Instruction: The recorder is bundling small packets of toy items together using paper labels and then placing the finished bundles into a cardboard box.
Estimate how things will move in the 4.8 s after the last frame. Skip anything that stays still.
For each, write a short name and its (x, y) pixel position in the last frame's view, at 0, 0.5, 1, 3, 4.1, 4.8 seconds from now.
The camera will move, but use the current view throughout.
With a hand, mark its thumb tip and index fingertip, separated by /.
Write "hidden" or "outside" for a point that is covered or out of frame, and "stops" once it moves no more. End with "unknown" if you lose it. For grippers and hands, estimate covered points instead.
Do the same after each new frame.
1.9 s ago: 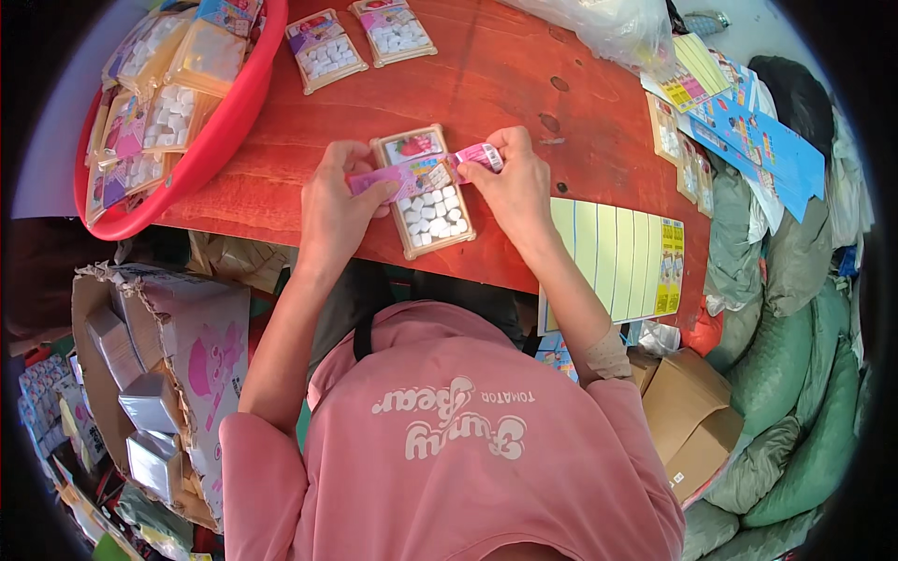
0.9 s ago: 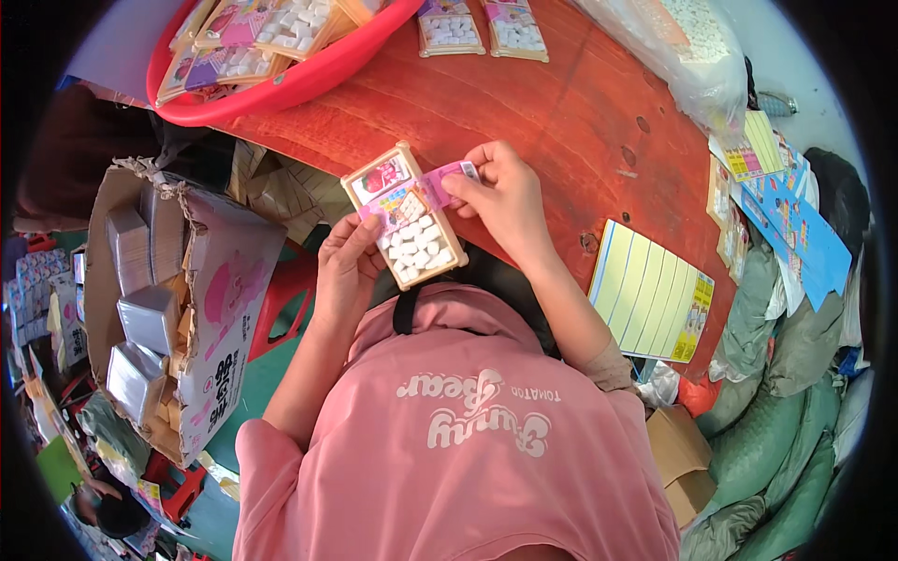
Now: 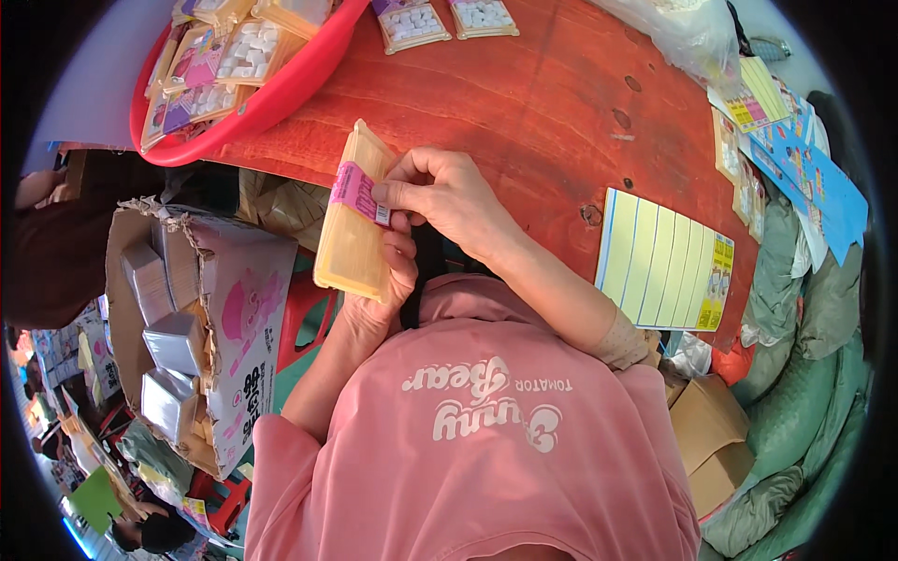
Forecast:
toy box with pink band: (359, 213) (349, 209) (487, 116) outside stops
pink label strip: (359, 192) (355, 188) (475, 87) outside stops
tan toy box with white pieces: (744, 192) (744, 192) (744, 192) (613, 98) stops
tan toy box with white pieces: (758, 212) (758, 212) (758, 212) (653, 97) stops
yellow label backing sheet: (664, 264) (664, 264) (664, 264) (594, 229) (568, 250) (655, 268)
yellow label strip: (711, 282) (711, 282) (711, 282) (698, 212) (637, 262) (725, 252)
yellow label strip: (723, 285) (723, 285) (723, 285) (705, 215) (650, 297) (718, 263)
left hand: (353, 213)/(384, 198) (349, 206)/(388, 191) (443, 85)/(458, 87) (557, 248)/(583, 198) (613, 190)/(614, 183) (669, 170)/(670, 166)
right hand: (377, 190)/(386, 192) (382, 184)/(399, 174) (547, 150)/(550, 147) (632, 103)/(655, 86) (642, 216)/(639, 194) (776, 290)/(775, 291)

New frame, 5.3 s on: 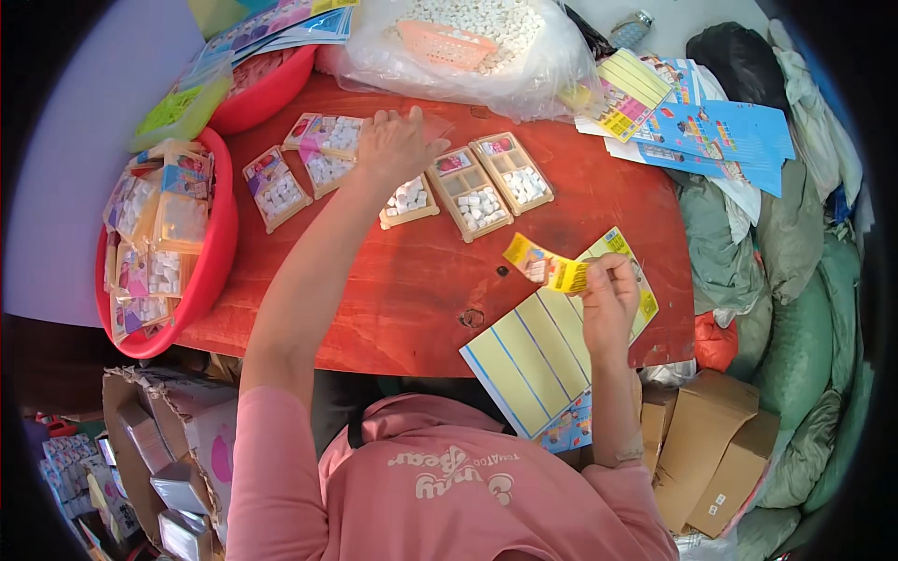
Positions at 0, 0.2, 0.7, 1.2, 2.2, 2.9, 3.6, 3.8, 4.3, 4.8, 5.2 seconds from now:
tan toy box with white pieces: (407, 199) (407, 199) (399, 170) (387, 237) (376, 280) (341, 327) (341, 327) (341, 327) (333, 340) (297, 383) (303, 379)
yellow label strip: (547, 266) (532, 276) (526, 281) (532, 285) (503, 299) (442, 319) (391, 270) (388, 274) (364, 300) (327, 338) (327, 337)
clear plastic lid: (428, 129) (419, 129) (396, 164) (386, 231) (378, 273) hidden hidden hidden hidden hidden hidden
left hand: (440, 140)/(409, 107) (432, 143)/(403, 111) (422, 178)/(380, 153) (399, 248)/(362, 208) (415, 281)/(348, 241) (346, 365)/(373, 297) (326, 281)/(322, 264) (328, 289)/(323, 271) (314, 327)/(303, 315) (288, 366)/(291, 364) (294, 363)/(302, 364)
right hand: (597, 265)/(597, 266) (582, 273)/(584, 272) (572, 275)/(573, 275) (576, 284)/(578, 283) (552, 296)/(561, 284) (465, 295)/(472, 268) (419, 264)/(441, 251) (413, 267)/(437, 251) (383, 292)/(404, 270) (332, 333)/(345, 306) (334, 328)/(347, 308)

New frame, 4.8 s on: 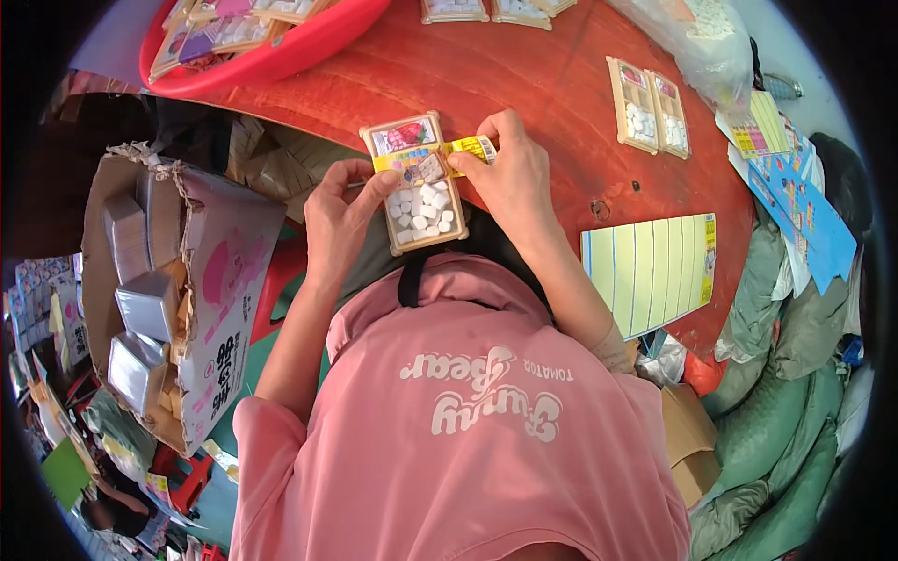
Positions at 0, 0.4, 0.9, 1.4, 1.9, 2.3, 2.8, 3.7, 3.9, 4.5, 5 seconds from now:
tan toy box with white pieces: (415, 184) (414, 185) (401, 176) (374, 181) (449, 105) (456, 45) (513, 73) (503, 11) stops
yellow label backing sheet: (648, 273) (648, 273) (648, 273) (648, 273) (648, 273) (648, 273) (648, 273) (648, 273) (642, 268) (618, 259) (621, 262)
yellow label strip: (421, 164) (421, 163) (398, 156) (364, 158) (407, 70) (401, 37) (484, 57) outside stops
yellow label strip: (709, 258) (709, 258) (709, 258) (709, 258) (709, 258) (709, 258) (709, 258) (709, 258) (712, 255) (678, 295) (660, 296)
left hand: (382, 169)/(374, 173) (388, 170)/(388, 177) (371, 169)/(402, 164) (360, 164)/(411, 165) (383, 104)/(414, 86) (399, 73)/(397, 35) (482, 78)/(483, 58) outside (592, 123)/(576, 81) (661, 217)/(655, 205) (659, 222)/(654, 210)
right hand: (454, 155)/(486, 133) (458, 151)/(485, 137) (419, 145)/(421, 152) (390, 153)/(398, 157) (504, 130)/(513, 128) (630, 149)/(628, 147) (572, 157)/(602, 118) (627, 203)/(636, 186) (686, 251)/(702, 240) (653, 266)/(666, 250) (686, 271)/(693, 254)

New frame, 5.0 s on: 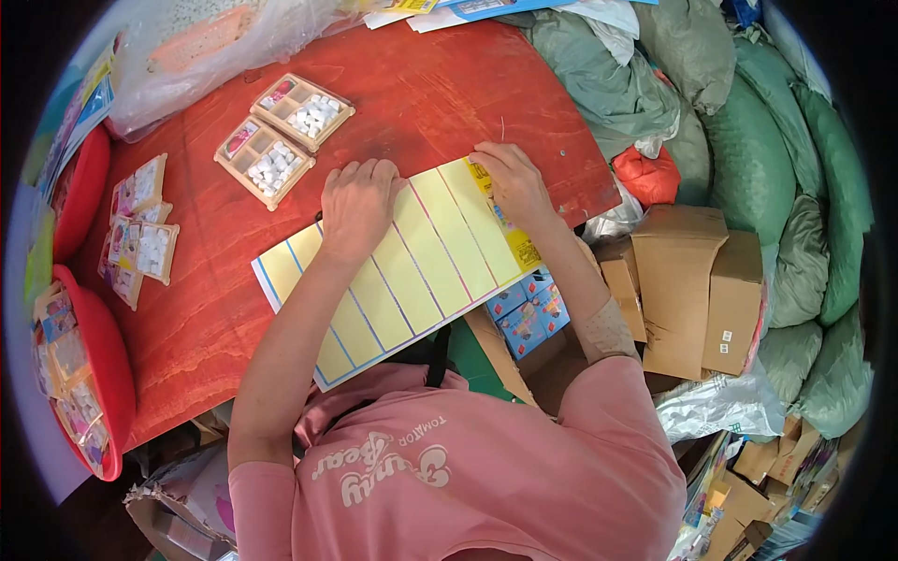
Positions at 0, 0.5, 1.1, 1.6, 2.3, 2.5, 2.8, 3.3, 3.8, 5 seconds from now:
tan toy box with white pieces: (264, 163) (264, 163) (264, 163) (264, 163) (249, 218) (236, 315) (227, 324) (240, 332) (234, 355) (222, 407)
yellow label backing sheet: (400, 266) (404, 268) (404, 270) (398, 263) (379, 284) stops
yellow label strip: (502, 212) (506, 212) (508, 213) (694, 175) (415, 213) (333, 309) (260, 322) (232, 312) (226, 341) (221, 391)
left hand: (403, 181)/(385, 182) (422, 185)/(395, 188) (422, 185)/(397, 187) (416, 176)/(401, 173) (267, 231)/(244, 206) (264, 331)/(230, 308) (253, 352)/(225, 326) (218, 355)/(212, 343) (221, 374)/(214, 381) (222, 420)/(230, 405)
right hand: (491, 169)/(475, 152) (489, 173)/(475, 155) (489, 176)/(475, 159) (656, 184)/(659, 184) (456, 151)/(442, 128) (335, 227)/(320, 204) (265, 258)/(255, 236) (244, 259)/(242, 238) (246, 299)/(233, 275) (226, 358)/(219, 340)

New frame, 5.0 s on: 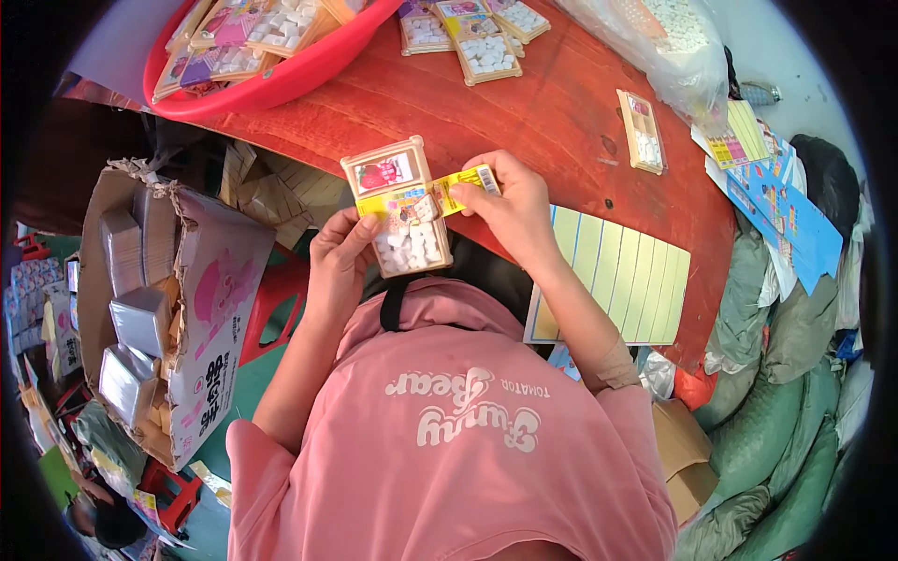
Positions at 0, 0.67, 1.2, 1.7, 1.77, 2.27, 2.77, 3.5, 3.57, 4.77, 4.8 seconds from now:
tan toy box with white pieces: (398, 209) (397, 189) (402, 196) (423, 198) (430, 199) (439, 204) (437, 212) (445, 181) (442, 180) (383, 187) (382, 187)
yellow label strip: (421, 199) (409, 182) (410, 181) (434, 189) (439, 190) (445, 192) (440, 202) (457, 171) (454, 172) (392, 171) (391, 172)
left hand: (371, 215)/(382, 214) (363, 199)/(372, 195) (369, 202)/(376, 203) (393, 206)/(398, 205) (385, 203)/(396, 198) (389, 197)/(403, 189) (382, 195)/(383, 211) (368, 187)/(361, 166) (391, 192)/(387, 172) (357, 190)/(390, 178) (355, 190)/(388, 179)
right hand: (456, 186)/(465, 169) (443, 185)/(457, 155) (471, 168)/(479, 145) (461, 181)/(472, 151) (467, 182)/(475, 151) (472, 182)/(477, 159) (474, 187)/(478, 158) (482, 173)/(505, 143) (480, 172)/(507, 142) (401, 170)/(412, 155) (399, 170)/(411, 155)

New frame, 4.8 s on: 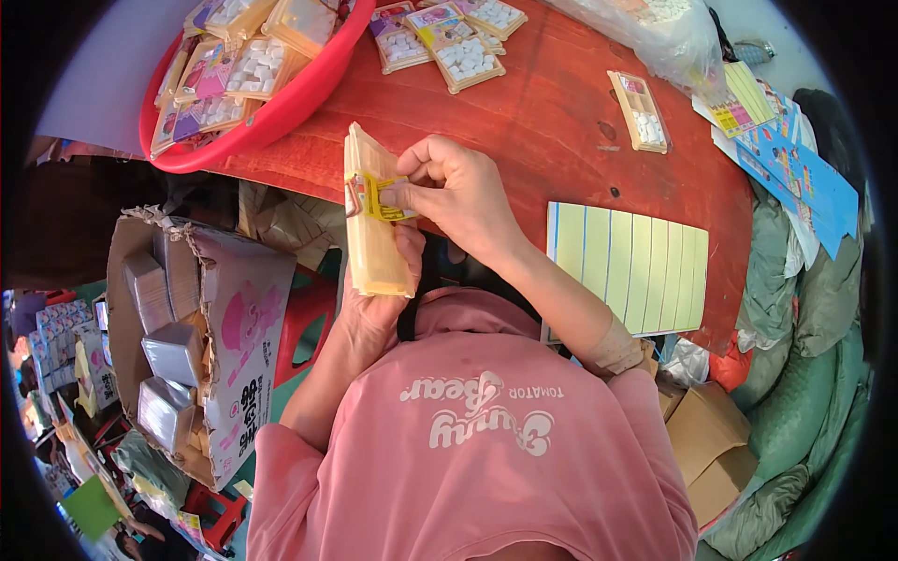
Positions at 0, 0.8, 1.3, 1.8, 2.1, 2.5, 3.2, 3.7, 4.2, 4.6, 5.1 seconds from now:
tan toy box with white pieces: (375, 212) (355, 208) (384, 169) (456, 9) (534, 47) stops
yellow label backing sheet: (627, 272) (627, 272) (627, 272) (627, 272) (630, 269) (651, 257) (690, 232) (714, 215) stops
yellow label strip: (379, 198) (361, 196) (388, 155) outside (526, 30) stops
multicolored label sheet: hidden hidden hidden hidden hidden (793, 257) (615, 205) (607, 245) (658, 269) (676, 265) (666, 240)
blue label strip: hidden hidden hidden hidden hidden (842, 279) (566, 139) (547, 239) (598, 297) (612, 275) (627, 250)
left hand: (354, 216)/(384, 200) (353, 216)/(384, 212) (379, 181)/(419, 173) outside/(446, 3) (486, 97)/(496, 94) (581, 121)/(576, 93) (547, 296)/(552, 278) (530, 170)/(526, 173) (589, 230)/(590, 231) (607, 258)/(608, 259) (593, 224)/(595, 220)
right hand: (390, 192)/(400, 175) (390, 198)/(418, 168) (418, 173)/(436, 154) (538, 226)/(551, 192) (603, 321)/(602, 280) (774, 313)/(781, 287) (641, 189)/(636, 169) (621, 216)/(615, 199) (606, 248)/(605, 243) (618, 268)/(622, 268) (646, 265)/(635, 261)

